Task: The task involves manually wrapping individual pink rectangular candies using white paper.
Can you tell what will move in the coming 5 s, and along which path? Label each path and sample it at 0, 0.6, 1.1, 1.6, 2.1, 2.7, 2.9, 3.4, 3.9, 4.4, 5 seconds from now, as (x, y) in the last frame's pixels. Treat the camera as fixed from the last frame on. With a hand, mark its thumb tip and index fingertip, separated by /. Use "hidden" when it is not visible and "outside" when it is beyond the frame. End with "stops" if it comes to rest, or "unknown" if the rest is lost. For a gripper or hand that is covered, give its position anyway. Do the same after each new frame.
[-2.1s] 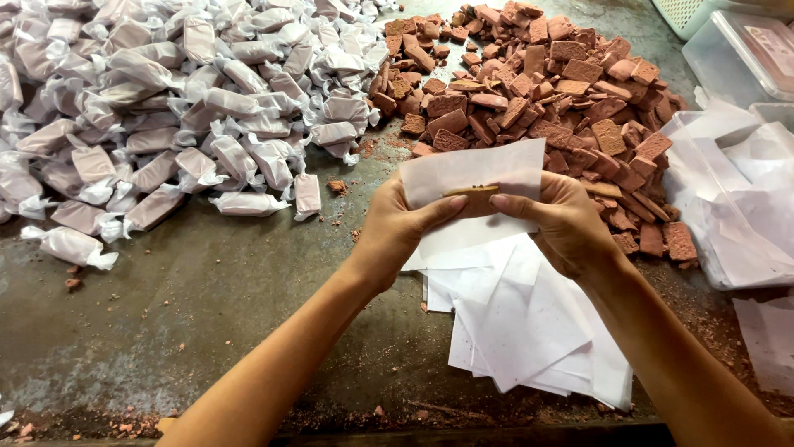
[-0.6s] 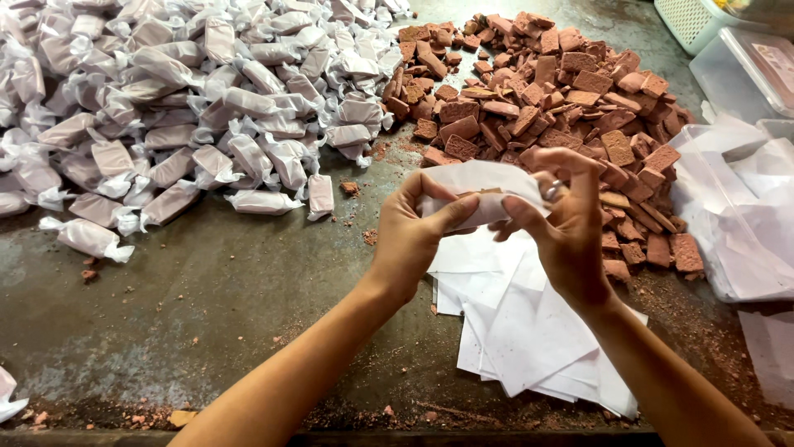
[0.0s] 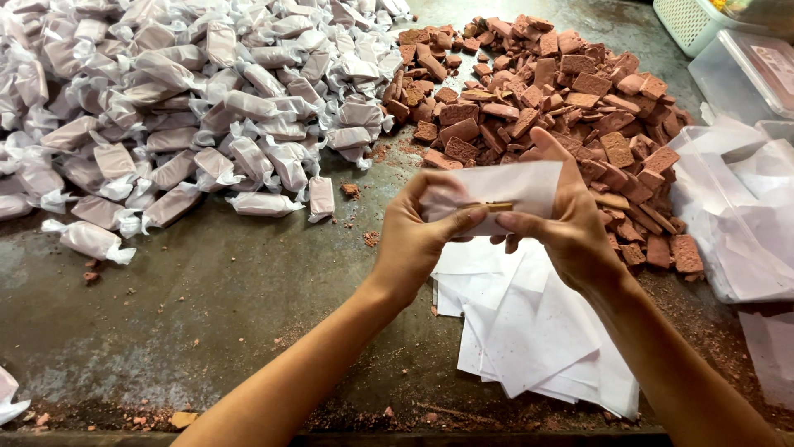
white wrapping paper: (491, 196) (497, 206) (504, 212) hidden hidden hidden hidden hidden hidden hidden hidden
pink rectangular candy: hidden hidden hidden hidden hidden (536, 174) (538, 172) (543, 179) (549, 186) hidden hidden
white wrapping paper: hidden (454, 248) (454, 248) (454, 248) (426, 251) (437, 255) (445, 239) (443, 244) (462, 202) (504, 226) (526, 195)
left hand: (487, 210)/(459, 179) (481, 210)/(479, 196) (492, 219)/(470, 236) (419, 181)/(401, 162) (403, 218)/(412, 194) (411, 217)/(411, 200) (409, 194)/(406, 190) (391, 229)/(410, 184) (403, 198)/(399, 187) (453, 219)/(433, 188) (455, 205)/(466, 195)
right hand: (504, 220)/(534, 141) (522, 205)/(523, 195) (534, 188)/(554, 191) (535, 179)/(535, 172) (473, 168)/(468, 147) (550, 171)/(542, 159) (548, 178)/(541, 154) (534, 189)/(519, 167) (557, 181)/(552, 167) (500, 211)/(502, 187) (520, 183)/(511, 198)

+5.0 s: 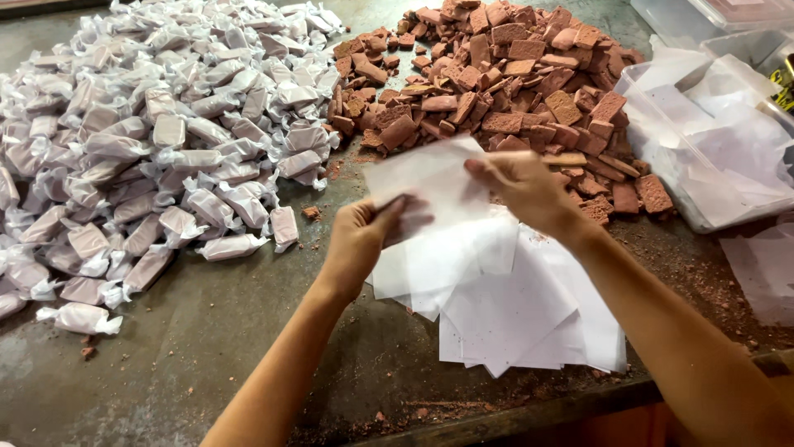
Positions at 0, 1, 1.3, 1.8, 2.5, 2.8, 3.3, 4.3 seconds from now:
pink rectangular candy: hidden (424, 201) (431, 200) (441, 203) (444, 203) (445, 203) (446, 203) hidden
white wrapping paper: (428, 186) (409, 200) (428, 195) (442, 190) (430, 210) (444, 191) (445, 203) hidden
pink rectangular candy: (386, 167) (386, 167) (386, 167) (386, 167) (386, 167) (386, 167) (386, 167) (414, 203)
left hand: (404, 203)/(415, 190) (406, 203)/(405, 183) (412, 206)/(407, 176) (436, 222)/(429, 202) (443, 221)/(399, 173) (428, 213)/(421, 195) (430, 210)/(413, 232) (292, 348)/(260, 285)
right hand: (462, 166)/(460, 182) (435, 209)/(454, 145) (456, 188)/(451, 177) (460, 197)/(456, 190) (456, 217)/(451, 213) (468, 197)/(468, 188) (475, 176)/(492, 179) (435, 207)/(414, 177)

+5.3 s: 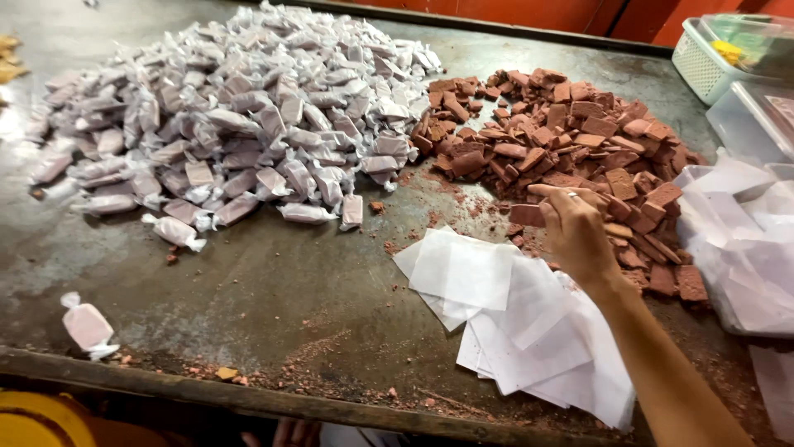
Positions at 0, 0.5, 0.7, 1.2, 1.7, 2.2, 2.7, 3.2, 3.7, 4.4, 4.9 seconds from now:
pink rectangular candy: (527, 215) (526, 233) (528, 235) (523, 240) hidden hidden hidden hidden (459, 250) (477, 237) (472, 237)
white wrapping paper: (462, 269) (462, 269) (462, 269) (462, 252) (499, 259) (483, 257) (486, 239) (453, 247) (467, 244) (490, 243) (483, 242)
right hand: (542, 197)/(532, 187) (528, 223)/(519, 208) (528, 229)/(523, 208) (531, 230)/(529, 216) (513, 225)/(517, 200) (498, 234)/(501, 232) (534, 213)/(532, 214) (517, 243)/(520, 229) (478, 248)/(490, 225) (495, 247)/(493, 242) (486, 259)/(474, 260)

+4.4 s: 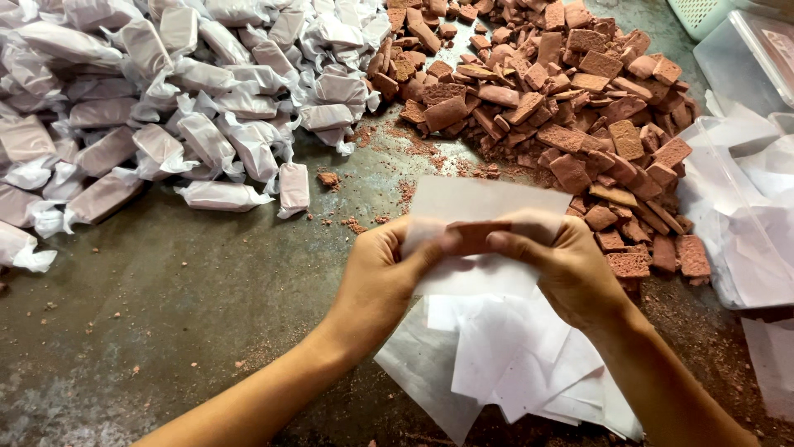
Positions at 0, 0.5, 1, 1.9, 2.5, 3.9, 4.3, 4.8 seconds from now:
pink rectangular candy: (478, 237) (474, 244) (449, 246) (482, 247) hidden hidden hidden hidden
white wrapping paper: (484, 233) (479, 238) (454, 228) (481, 247) hidden hidden hidden hidden
white wrapping paper: hidden hidden hidden hidden (460, 286) (476, 241) (474, 243) (478, 258)
left hand: (451, 236)/(455, 218) (481, 267)/(465, 257) (454, 244)/(410, 170) (464, 250)/(446, 271) (456, 252)/(415, 201) (452, 248)/(451, 208) (473, 270)/(458, 271) (474, 267)/(471, 245)
right hand: (491, 241)/(486, 230) (487, 264)/(465, 259) (505, 243)/(493, 177) (520, 225)/(526, 224) (478, 263)/(487, 261) (498, 248)/(482, 231) (501, 258)/(485, 243) (494, 271)/(489, 261)

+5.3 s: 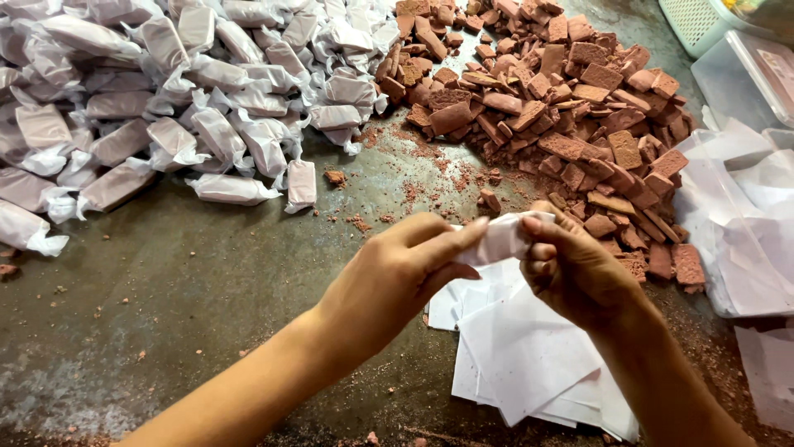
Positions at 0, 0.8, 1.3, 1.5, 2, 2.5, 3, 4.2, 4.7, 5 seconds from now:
pink rectangular candy: hidden hidden hidden hidden hidden (609, 204) (611, 201) (473, 247) (484, 240) (484, 249)
white wrapping paper: hidden (556, 289) (443, 262) (448, 266) (448, 265) (447, 264) (446, 263) (479, 244) (485, 250) (486, 247)
left hand: (476, 272)/(485, 226) (421, 200)/(429, 190) (431, 243)/(420, 242) (424, 243)/(443, 233) (421, 239)/(442, 233) (421, 238)/(443, 232) (419, 238)/(441, 233) (461, 245)/(466, 225) (468, 254)/(473, 235) (465, 255)/(464, 233)
right hand: (535, 224)/(540, 227) (546, 254)/(555, 254) (610, 266)/(616, 259) (589, 254)/(595, 251) (606, 216)/(592, 210) (638, 195)/(613, 186) (601, 217)/(619, 195) (499, 262)/(495, 221) (506, 252)/(492, 230) (506, 249)/(491, 240)

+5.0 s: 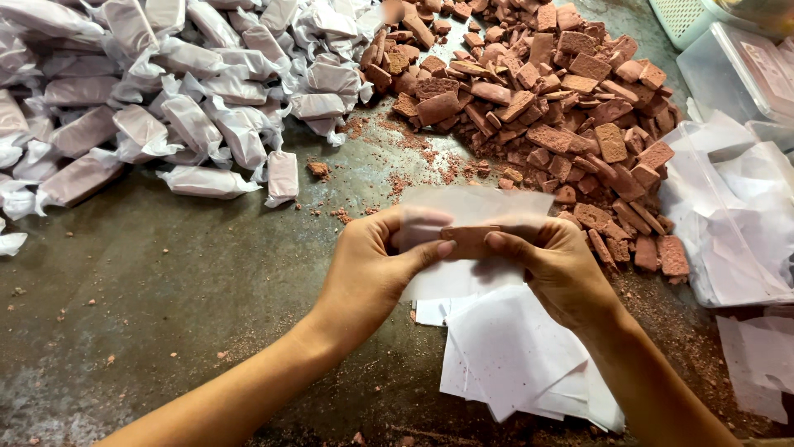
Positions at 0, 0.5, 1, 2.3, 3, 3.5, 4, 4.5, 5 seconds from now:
pink rectangular candy: (471, 242) (493, 225) (466, 253) (484, 244) (420, 77) hidden hidden hidden hidden
white wrapping paper: (474, 241) (492, 224) (469, 249) (484, 244) (420, 77) hidden hidden hidden hidden
white wrapping paper: (515, 349) (515, 349) (515, 349) (515, 349) (515, 349) (496, 323) (479, 277) (468, 281) (465, 263)
pink rectangular candy: hidden hidden hidden hidden hidden (628, 154) (615, 187) (610, 234) (588, 203)
left hand: (452, 249)/(451, 226) (417, 216)/(431, 174) (455, 250)/(438, 253) (469, 282)/(484, 224) (403, 180)/(409, 173) (453, 296)/(440, 284) (426, 253)/(420, 253) (400, 249)/(414, 240) (405, 224)/(419, 230)
right hand: (494, 242)/(479, 233) (519, 228)/(503, 221) (509, 270)/(484, 207) (522, 230)/(526, 231) (561, 187)/(540, 185) (631, 168)/(636, 161) (635, 185)/(625, 177) (595, 228)/(591, 217) (586, 196)/(600, 192)

